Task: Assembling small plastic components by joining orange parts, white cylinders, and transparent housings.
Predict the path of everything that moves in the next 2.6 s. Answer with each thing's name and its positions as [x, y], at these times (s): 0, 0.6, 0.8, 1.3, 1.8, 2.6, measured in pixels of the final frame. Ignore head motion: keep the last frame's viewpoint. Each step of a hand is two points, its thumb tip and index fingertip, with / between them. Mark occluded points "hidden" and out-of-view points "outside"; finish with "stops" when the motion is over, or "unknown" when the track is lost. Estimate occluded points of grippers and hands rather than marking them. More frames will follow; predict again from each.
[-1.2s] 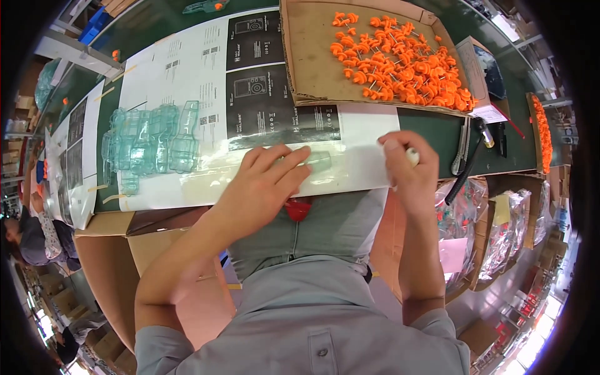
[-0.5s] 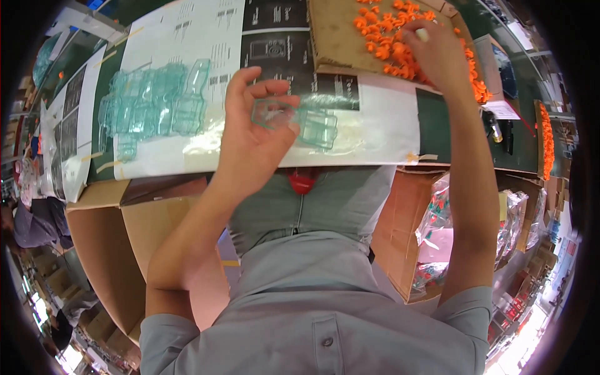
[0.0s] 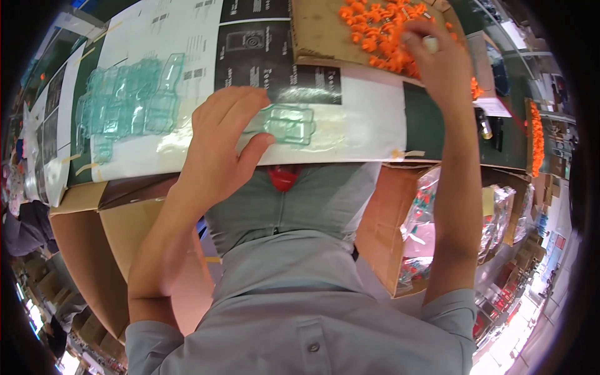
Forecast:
small white applicator bottle: [430, 44] [373, 49] [370, 48] [368, 43] [391, 61] [424, 130]
metal axle with orange ends: hidden hidden hidden hidden [342, 61] [327, 126]
left hand: [262, 138]/[265, 104] [274, 141]/[272, 123] [276, 141]/[271, 122] [277, 140]/[272, 121] [325, 100]/[305, 38] [318, 146]/[304, 91]
right hand: [410, 31]/[416, 22] [365, 51]/[364, 47] [366, 52]/[364, 48] [368, 47]/[361, 44] [345, 47]/[353, 46] [516, 106]/[478, 112]

